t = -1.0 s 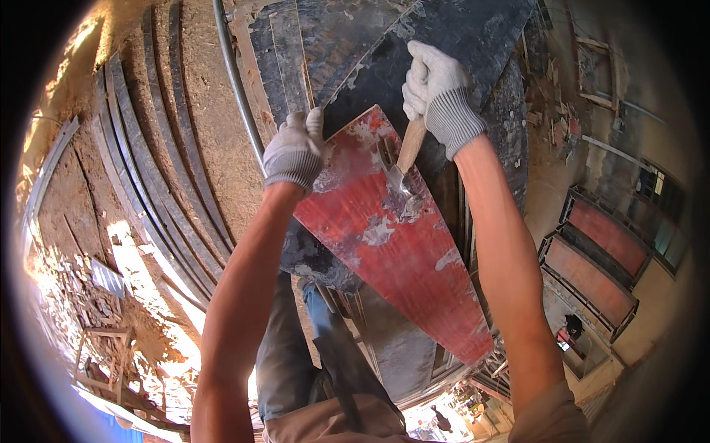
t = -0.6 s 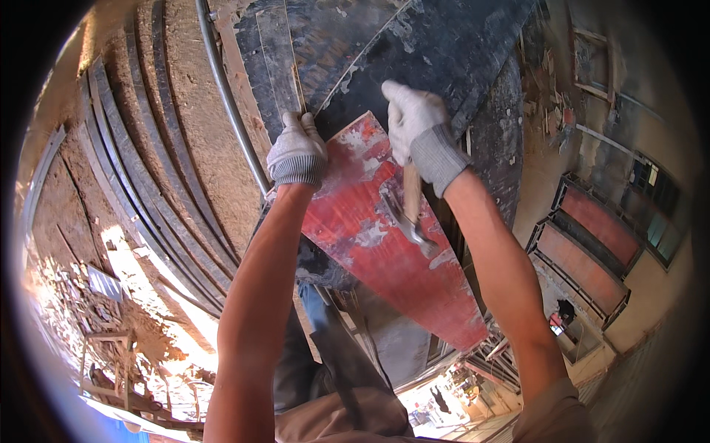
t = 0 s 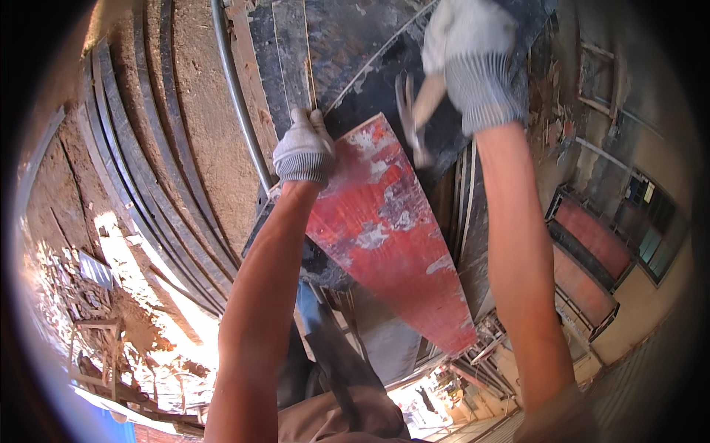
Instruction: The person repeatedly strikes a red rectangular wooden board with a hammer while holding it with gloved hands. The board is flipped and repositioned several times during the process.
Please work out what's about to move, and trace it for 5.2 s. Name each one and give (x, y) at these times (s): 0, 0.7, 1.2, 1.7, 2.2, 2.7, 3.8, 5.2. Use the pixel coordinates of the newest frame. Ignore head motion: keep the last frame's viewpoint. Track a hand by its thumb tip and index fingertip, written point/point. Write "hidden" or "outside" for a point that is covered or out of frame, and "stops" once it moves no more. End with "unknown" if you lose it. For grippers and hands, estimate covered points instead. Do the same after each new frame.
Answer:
claw hammer with wooden handle: (426, 104) (397, 140) (411, 170) (401, 156) (430, 140) (470, 157) (403, 165) (416, 166)
right hand: outside/(445, 12) (310, 65)/(318, 82) (398, 55)/(402, 89) (467, 64)/(454, 95) (514, 60)/(504, 101) (548, 144)/(527, 171) (484, 120)/(469, 151) (390, 72)/(398, 102)

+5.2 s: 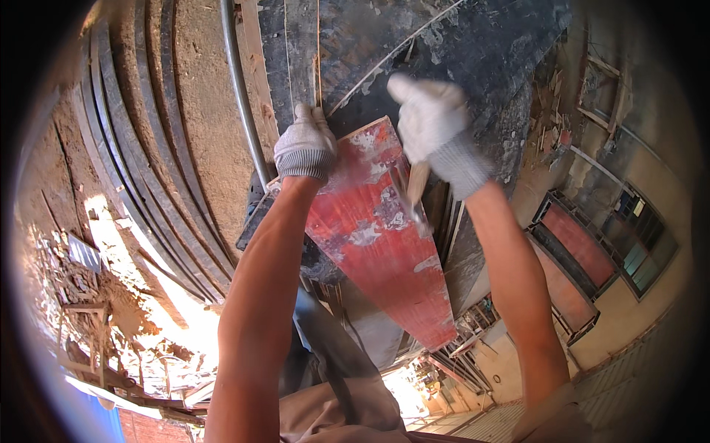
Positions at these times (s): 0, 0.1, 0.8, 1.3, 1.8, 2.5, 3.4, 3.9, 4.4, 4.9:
long red wooden board: (377, 241) (377, 242) (376, 241) (375, 238) (390, 258) (408, 344) (288, 345) hidden hidden hidden
claw hammer with wooden handle: (418, 179) (422, 196) (409, 152) (441, 260) (377, 374) (372, 373) hidden hidden hidden hidden
left hand: (318, 108)/(309, 116) (318, 109)/(308, 117) (318, 107)/(308, 115) (317, 105)/(304, 113) (291, 167)/(279, 143) (216, 307)/(187, 282) unknown
right hand: (403, 82)/(408, 114) (390, 97)/(386, 116) (427, 56)/(403, 62) (455, 272)/(453, 284) (392, 331)/(379, 344) (412, 358)/(398, 353) (360, 369)/(354, 352) unknown

